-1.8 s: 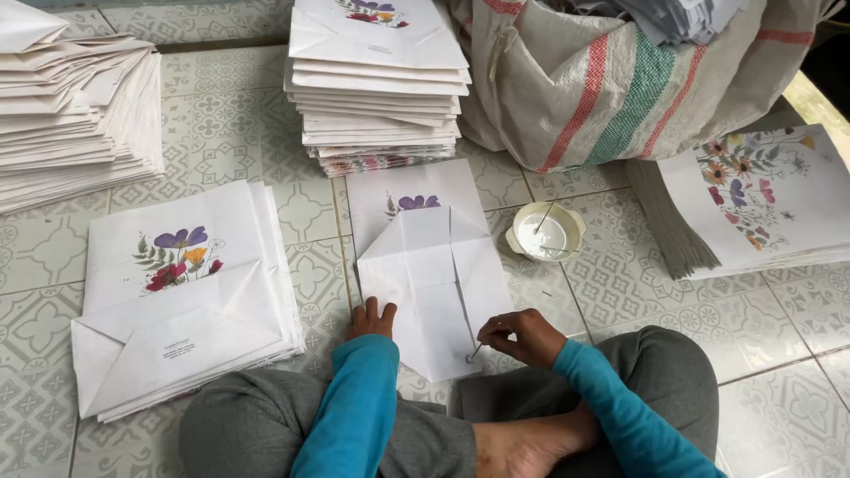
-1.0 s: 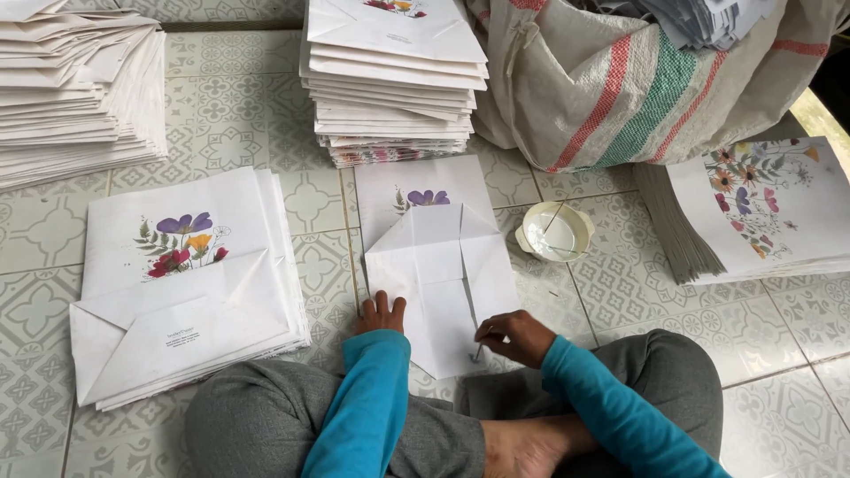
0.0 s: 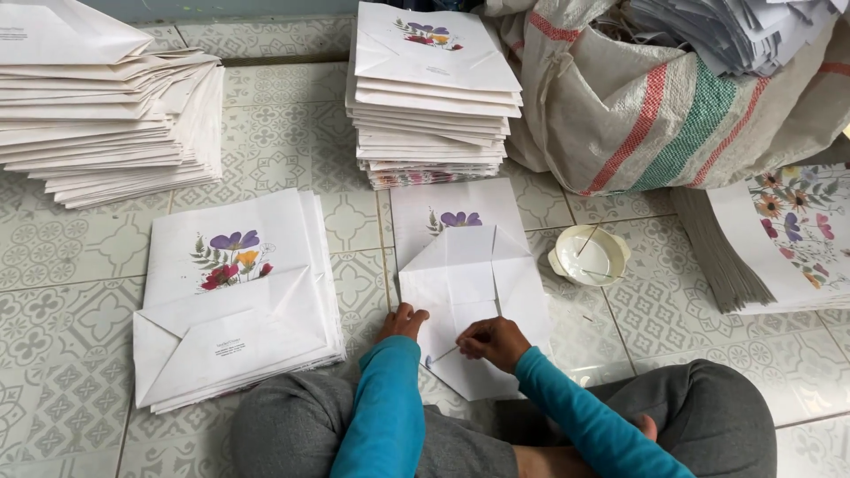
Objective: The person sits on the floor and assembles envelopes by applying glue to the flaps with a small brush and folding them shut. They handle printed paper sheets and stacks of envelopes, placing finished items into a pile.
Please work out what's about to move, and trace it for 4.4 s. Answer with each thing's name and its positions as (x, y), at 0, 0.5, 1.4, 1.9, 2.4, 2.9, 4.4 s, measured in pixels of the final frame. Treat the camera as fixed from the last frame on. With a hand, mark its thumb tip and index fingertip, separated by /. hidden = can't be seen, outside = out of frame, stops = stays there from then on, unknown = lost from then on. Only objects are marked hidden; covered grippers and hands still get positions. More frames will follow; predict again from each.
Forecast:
white floral paper bag: (469, 283) (471, 292) (469, 288) (465, 289) (467, 293) (468, 291) (465, 263)
small glue brush: (446, 352) (438, 349) (476, 376) (498, 333) (604, 286) stops
left hand: (403, 350)/(421, 328) (405, 352)/(426, 330) (405, 351)/(425, 324) (405, 351)/(423, 325) (412, 319)/(405, 266) (412, 317)/(448, 294) (466, 307)/(457, 275)
right hand: (465, 344)/(463, 341) (454, 335)/(452, 337) (490, 358)/(486, 358) (521, 325)/(517, 326) (636, 296)/(650, 297) (569, 428)/(529, 403) (472, 309)/(474, 273)

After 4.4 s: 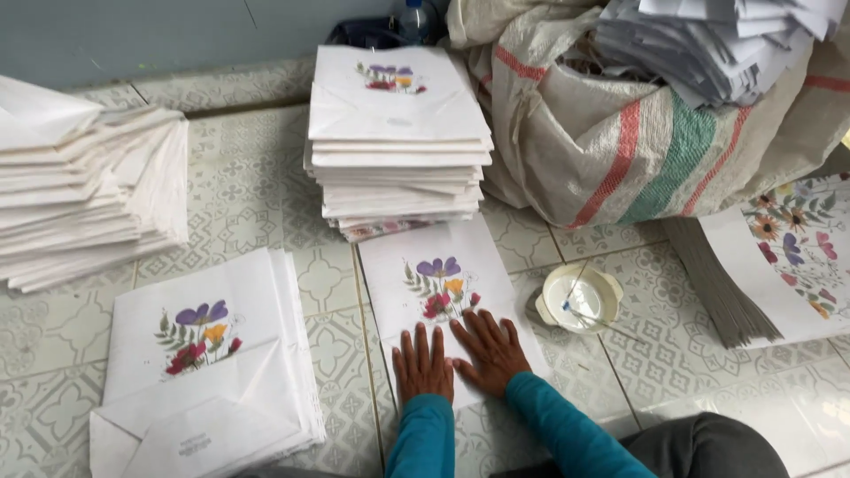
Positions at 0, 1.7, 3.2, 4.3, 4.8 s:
white floral paper bag: (445, 312) (441, 373) (439, 349) (437, 375) (427, 382)
left hand: (449, 360)/(436, 328) (411, 423)/(395, 373) (426, 374)/(393, 345) (405, 410)/(387, 381) (381, 382)/(375, 371)
right hand: (454, 364)/(455, 322) (492, 404)/(484, 342) (465, 381)/(475, 336) (496, 362)/(493, 321) (517, 351)/(516, 342)

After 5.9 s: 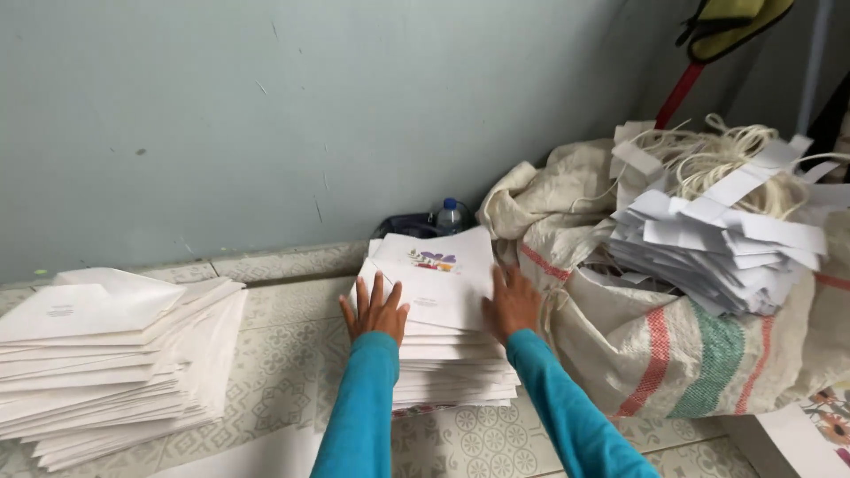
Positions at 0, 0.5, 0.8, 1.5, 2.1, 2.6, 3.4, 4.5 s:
white floral paper bag: (432, 279) (435, 291) (429, 296) (437, 289) stops
white floral paper bag: (246, 459) (246, 459) (246, 459) outside outside outside outside outside
left hand: (406, 304)/(398, 285) (419, 336)/(407, 311) (417, 345)/(401, 319) outside outside outside outside outside
right hand: (481, 303)/(490, 273) (435, 334)/(440, 304) (442, 343)/(444, 314) outside outside outside outside outside

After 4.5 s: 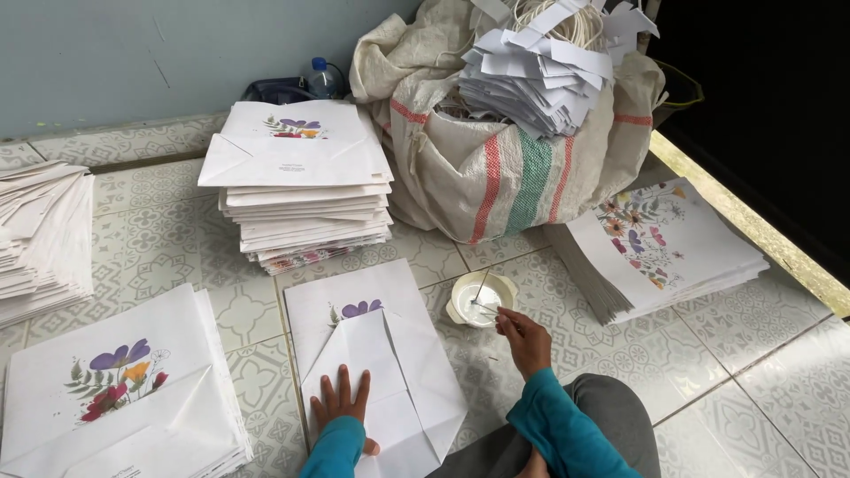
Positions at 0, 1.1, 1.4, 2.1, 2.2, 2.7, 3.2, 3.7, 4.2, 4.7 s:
small glue brush: (493, 309) (497, 327) (498, 334) (502, 334) (503, 334) (499, 337) (333, 366) (334, 348) (339, 340) (328, 361)
left hand: (372, 450)/(363, 373) (373, 453)/(365, 374) (373, 452)/(365, 373) (375, 450)/(366, 371) (375, 450)/(367, 371) (374, 445)/(366, 369) (372, 421)/(369, 373) stops
right hand: (501, 322)/(500, 312) (507, 347)/(509, 335) (510, 350)/(510, 342) (513, 351)/(514, 341) (515, 350)/(515, 340) (510, 345)/(510, 337) (349, 373)/(348, 362) (347, 357)/(344, 347) (354, 345)/(349, 335) (347, 361)/(337, 351)

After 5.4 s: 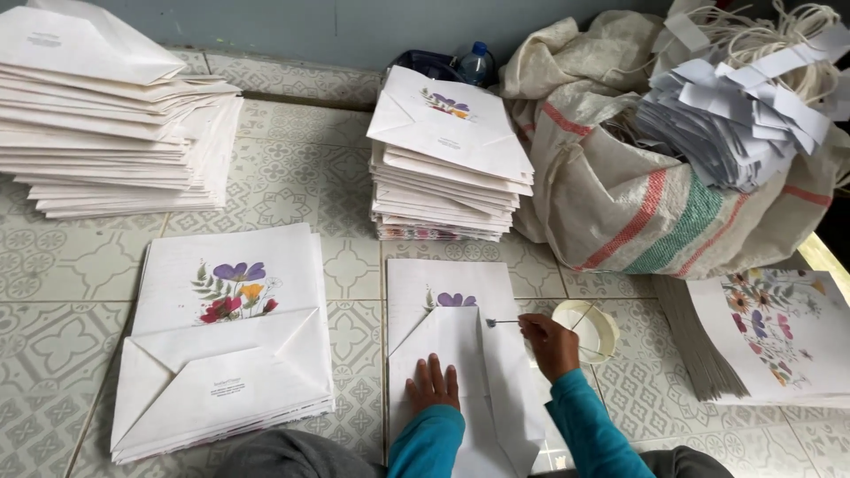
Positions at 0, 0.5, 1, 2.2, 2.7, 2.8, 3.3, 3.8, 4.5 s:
small glue brush: (509, 321) (523, 339) (526, 343) (555, 435) (546, 445) (553, 435) (544, 448) (548, 456) (512, 470)
left hand: (434, 417)/(449, 366) (431, 414)/(448, 368) (428, 413)/(449, 367) (454, 437)/(457, 360) unknown
right hand: (524, 328)/(523, 319) (533, 340)/(530, 332) (537, 342)/(534, 336) (577, 429)/(572, 423) (567, 430)/(565, 429) (576, 419)/(574, 419) (568, 434)/(569, 433) (570, 437)/(570, 438) (528, 450)/(523, 445)

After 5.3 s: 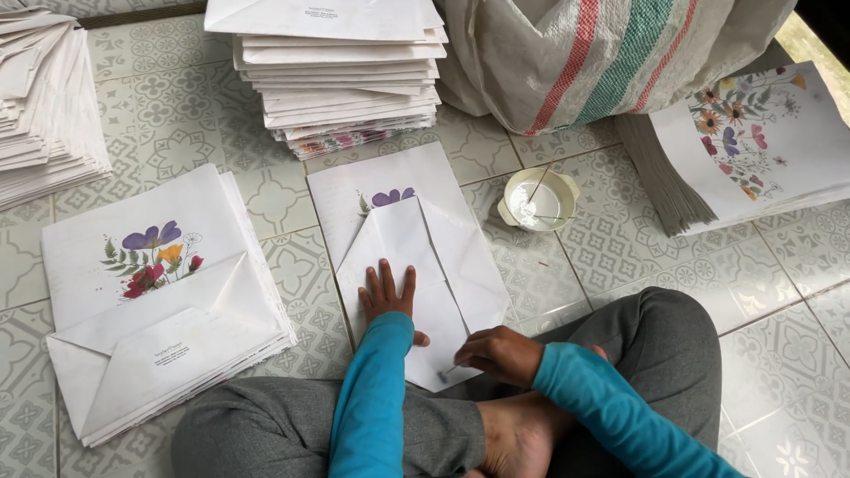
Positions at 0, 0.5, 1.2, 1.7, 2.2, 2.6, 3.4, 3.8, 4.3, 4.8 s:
white floral paper bag: (405, 263) (406, 260) (409, 260) (410, 260) (410, 261) (407, 261) (400, 271) (399, 265) (402, 253) (402, 240)
small glue brush: (453, 368) (439, 376) (400, 355) (408, 356) (423, 365) (400, 347) (558, 235) stops
left hand: (425, 340)/(408, 266) (423, 340)/(408, 265) (365, 336)/(377, 285) (350, 325)/(380, 284) (346, 325)/(381, 284) (343, 328)/(380, 283) (345, 309)/(328, 254) (364, 306)/(377, 282) (349, 315)/(380, 290) (384, 318)/(377, 276)
right hand: (465, 359)/(459, 362) (455, 376)/(443, 375) (421, 357)/(413, 359) (429, 353)/(420, 356) (444, 360)/(438, 363) (419, 345)/(416, 349) (574, 246)/(584, 232) (571, 288)/(582, 269) (460, 372)/(445, 330) (398, 295)/(397, 258)

